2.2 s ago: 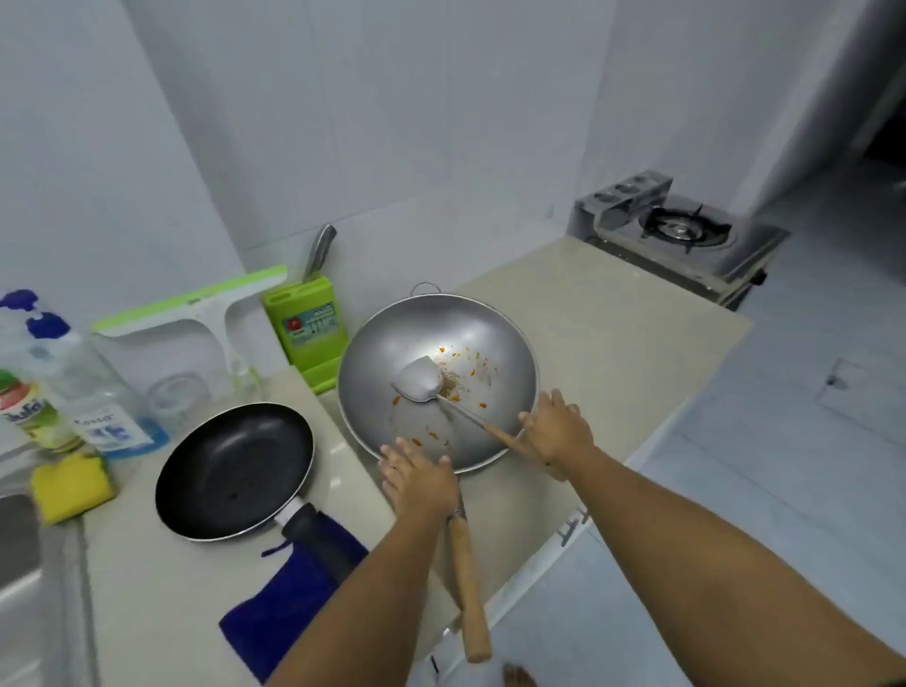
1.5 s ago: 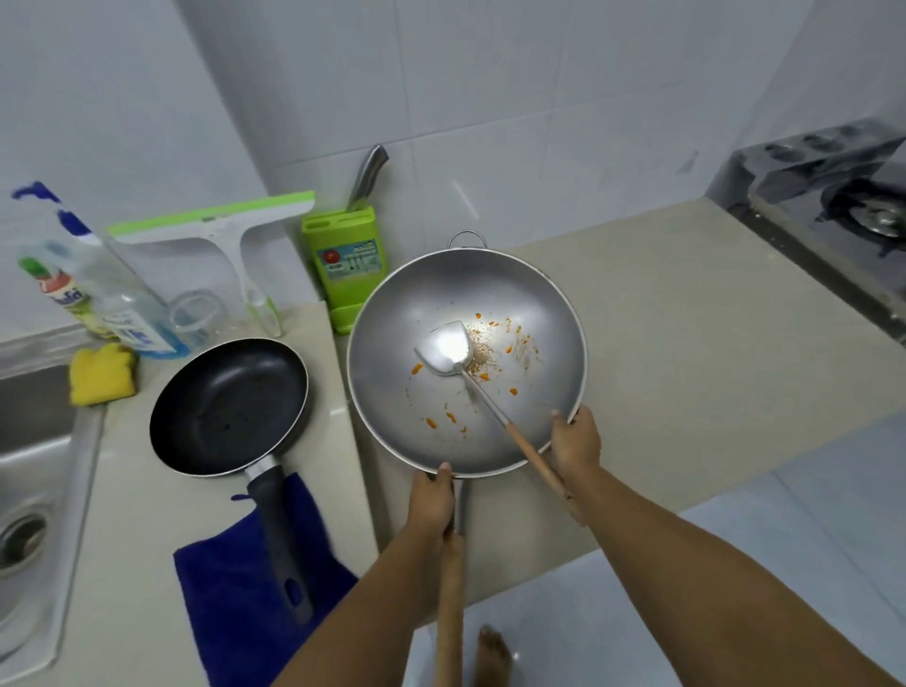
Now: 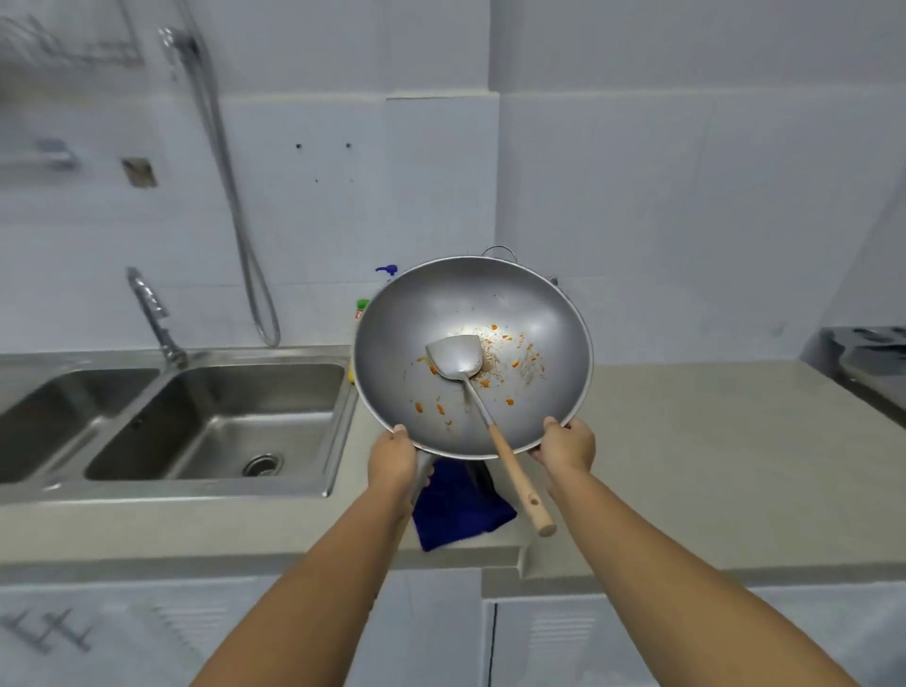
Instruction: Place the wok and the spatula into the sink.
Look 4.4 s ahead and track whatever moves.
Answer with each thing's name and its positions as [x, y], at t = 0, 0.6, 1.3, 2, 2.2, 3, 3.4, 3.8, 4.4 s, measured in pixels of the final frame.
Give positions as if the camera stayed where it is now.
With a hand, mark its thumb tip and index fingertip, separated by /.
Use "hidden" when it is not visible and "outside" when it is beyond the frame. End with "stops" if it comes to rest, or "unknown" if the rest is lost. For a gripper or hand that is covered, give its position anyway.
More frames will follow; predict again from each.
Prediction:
steel wok with wooden handle: [473, 357] [232, 419] [180, 410] [209, 394] [211, 396] [209, 396] [208, 395] [206, 395] [222, 402]
metal spatula with wooden handle: [484, 414] [484, 414] [484, 414] [484, 414] [484, 414] [484, 414] [234, 450] [228, 441] [336, 403]
left hand: [399, 433]/[420, 441] [136, 519]/[154, 524] [110, 470]/[111, 489] [146, 440]/[143, 454] [150, 446]/[147, 457] [150, 449]/[147, 455] [149, 447]/[146, 452] [148, 445]/[145, 452] [158, 447]/[155, 450]
right hand: [547, 421]/[544, 420] [318, 474]/[324, 460] [234, 450]/[239, 443] [257, 435]/[267, 431] [259, 437]/[269, 434] [202, 426]/[226, 430] [206, 442]/[214, 451] [212, 441]/[205, 447] [286, 395]/[302, 392]

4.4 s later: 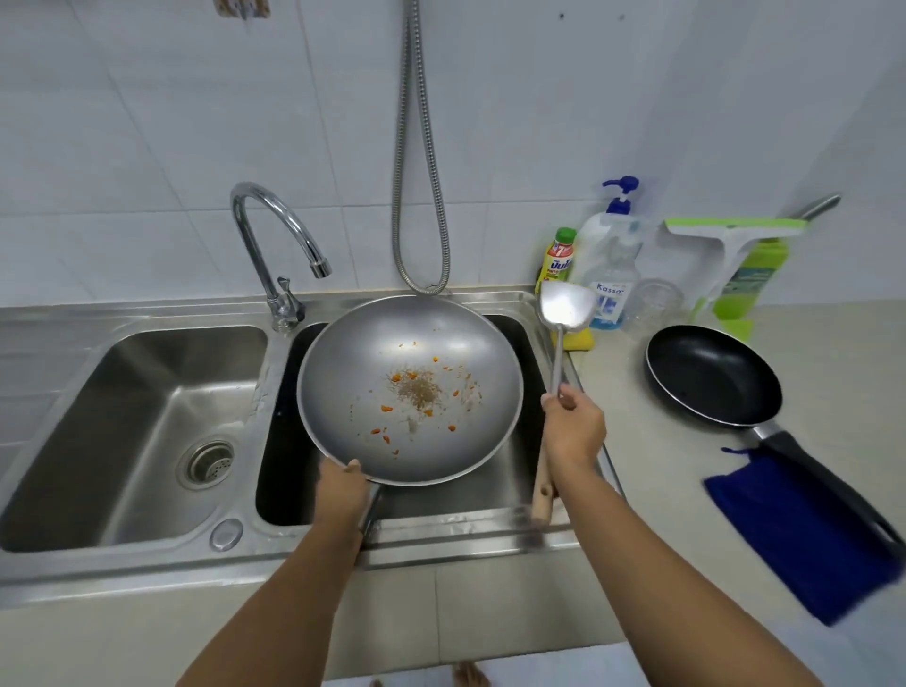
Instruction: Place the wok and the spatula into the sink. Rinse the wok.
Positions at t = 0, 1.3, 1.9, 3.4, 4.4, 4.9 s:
steel wok with wooden handle: [411, 390] [430, 403] [430, 402] [420, 397] [410, 395] [408, 395]
metal spatula with wooden handle: [556, 382] [673, 387] stops
chrome faucet lever: [286, 290] [286, 290] [286, 290] [284, 282] [279, 333] [279, 333]
left hand: [352, 465]/[338, 463] [366, 465]/[355, 466] [360, 465]/[354, 465] [296, 309]/[290, 268] [292, 383]/[283, 339] [310, 373]/[269, 357]
right hand: [549, 396]/[557, 386] [641, 382]/[633, 390] [506, 470]/[543, 447] [498, 448]/[531, 422] [493, 445]/[525, 425] [493, 446]/[524, 425]

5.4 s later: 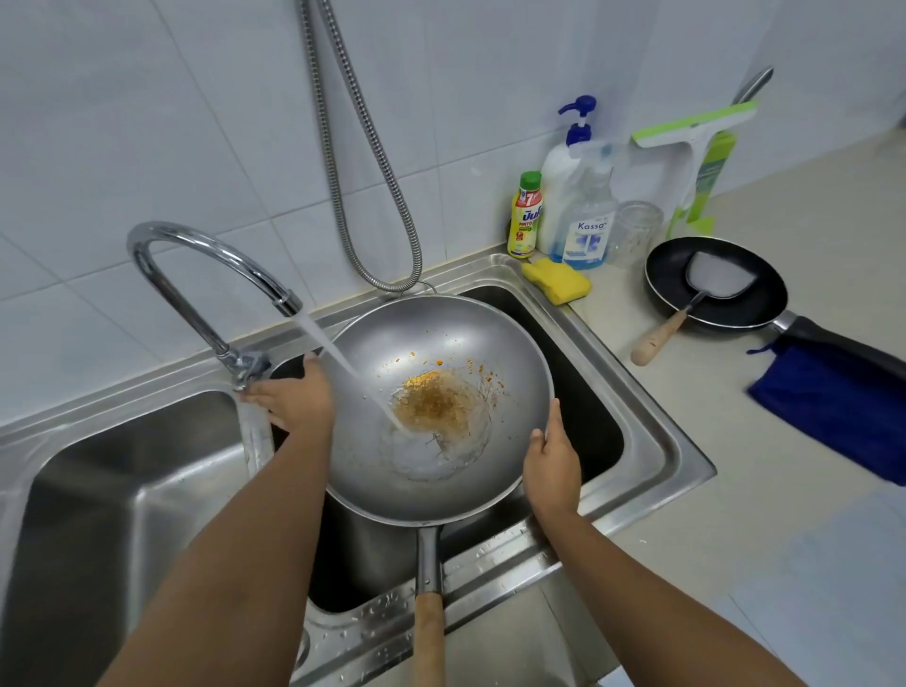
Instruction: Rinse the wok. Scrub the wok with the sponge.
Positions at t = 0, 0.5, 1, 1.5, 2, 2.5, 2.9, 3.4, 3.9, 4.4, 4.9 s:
steel wok with wooden handle: [430, 409] [426, 409] [427, 411] [428, 412] [432, 409] [435, 410] [412, 429] [415, 421] stops
yellow sponge: [556, 279] [556, 279] [556, 279] [556, 279] [534, 271] [467, 302] [437, 320] [374, 427] [337, 454] [339, 390] [320, 410]
chrome faucet lever: [255, 374] [236, 336] stops
left hand: [309, 352]/[245, 394] [285, 319]/[227, 339] [378, 504]/[366, 512] [367, 498]/[353, 512] [347, 493]/[357, 509] [355, 499]/[375, 503] [330, 527]/[337, 541] [313, 518]/[320, 517] [302, 520]/[318, 514] stops
right hand: [538, 429]/[562, 394] [539, 429]/[562, 394] [517, 432]/[556, 401] [497, 304]/[515, 267] [540, 286]/[549, 261] [468, 322]/[474, 290] [448, 340]/[444, 314] [379, 449]/[365, 424] [350, 470]/[322, 447] [339, 418]/[333, 383] [349, 420]/[309, 403]

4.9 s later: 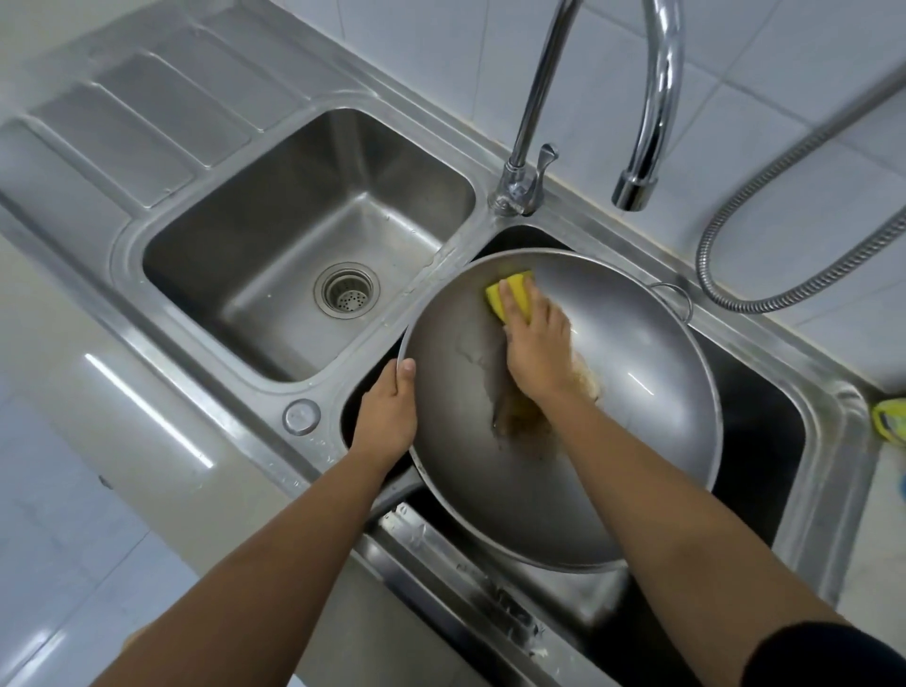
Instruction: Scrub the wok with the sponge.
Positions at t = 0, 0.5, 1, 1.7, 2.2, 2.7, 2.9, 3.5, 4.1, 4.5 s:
steel wok with wooden handle: [561, 409] [553, 407] [550, 408] [553, 408] [560, 407] [559, 408] [558, 410] [548, 414] [546, 409] [540, 404]
yellow sponge: [511, 296] [582, 386] [581, 438] [614, 464] [477, 375] [466, 370] [481, 420] [555, 431] [884, 462] [859, 450]
left hand: [406, 356]/[415, 358] [406, 358]/[418, 369] [406, 358]/[418, 370] [413, 352]/[426, 363] [411, 354]/[424, 364] [414, 354]/[426, 372] [415, 354]/[425, 371] [414, 360]/[416, 378] [417, 365]/[403, 329] [417, 363]/[403, 336]
right hand: [517, 331]/[512, 282] [594, 420]/[579, 371] [582, 475]/[573, 421] [601, 501]/[611, 446] [461, 396]/[476, 354] [459, 398]/[462, 351] [466, 443]/[480, 403] [554, 440]/[564, 452] [897, 502]/outside [876, 492]/[889, 463]

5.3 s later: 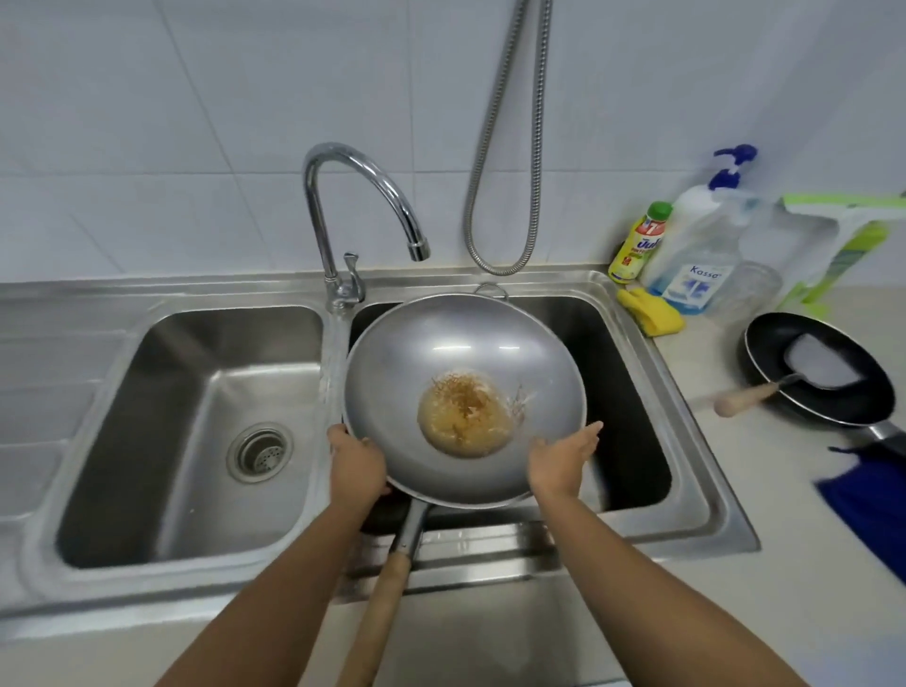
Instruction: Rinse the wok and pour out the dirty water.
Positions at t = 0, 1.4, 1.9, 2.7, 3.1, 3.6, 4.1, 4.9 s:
steel wok with wooden handle: [464, 401] [523, 342] [570, 318] [602, 350] [520, 357] [475, 390] [465, 379] [455, 386]
chrome faucet lever: [351, 268] [351, 268] [351, 268] [351, 268] [351, 268] [351, 268] [347, 265] [344, 299]
left hand: [366, 440]/[352, 428] [410, 370]/[412, 376] [473, 408]/[486, 391] [483, 434]/[491, 421] [396, 431]/[406, 425] [350, 413]/[361, 414] [360, 321]/[354, 274] [359, 371]/[354, 325]
right hand: [543, 441]/[600, 425] [620, 380]/[649, 309] [689, 335]/[717, 257] [781, 373]/[815, 306] [678, 357]/[690, 320] [596, 406]/[605, 387] [576, 400]/[586, 384] [568, 410]/[584, 394]

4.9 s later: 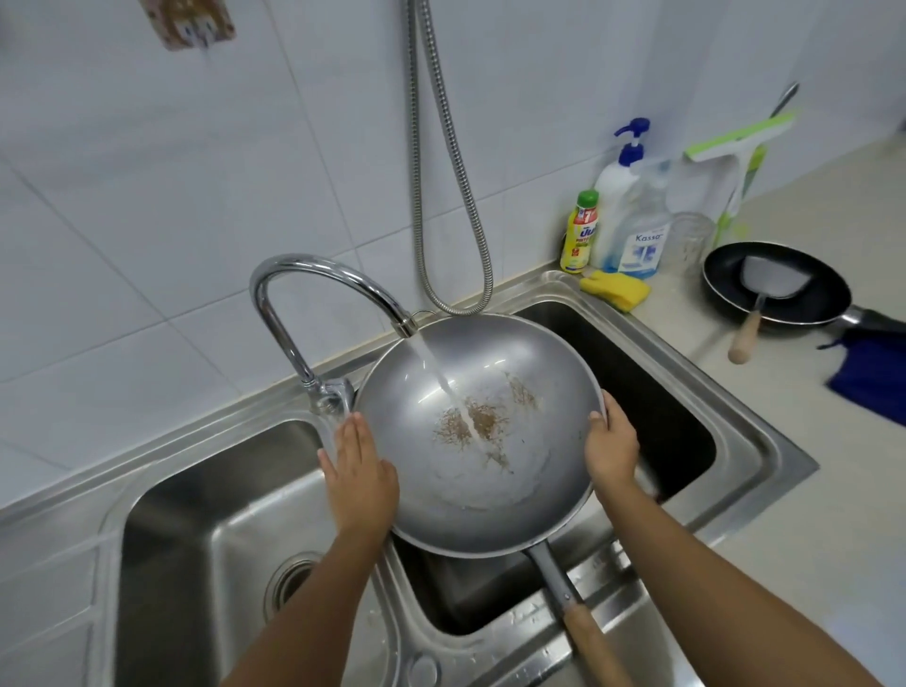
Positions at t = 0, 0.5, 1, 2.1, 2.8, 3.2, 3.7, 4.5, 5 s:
chrome faucet lever: [341, 404] [341, 404] [341, 404] [341, 404] [345, 400] [331, 366] [324, 362] stops
left hand: [379, 463]/[354, 418] [380, 467]/[354, 420] [378, 466]/[354, 421] [404, 339]/[352, 332] [372, 413]/[331, 419] [369, 331]/[309, 327] [471, 437]/[442, 409] [543, 414]/[540, 376] [561, 440]/[542, 406]
right hand: [597, 412]/[601, 390] [595, 435]/[611, 409] [594, 437]/[606, 412] [595, 436]/[607, 412] [595, 436]/[604, 411] [595, 435]/[606, 411] [602, 420]/[617, 394] [607, 428]/[610, 402] [612, 431]/[615, 407]

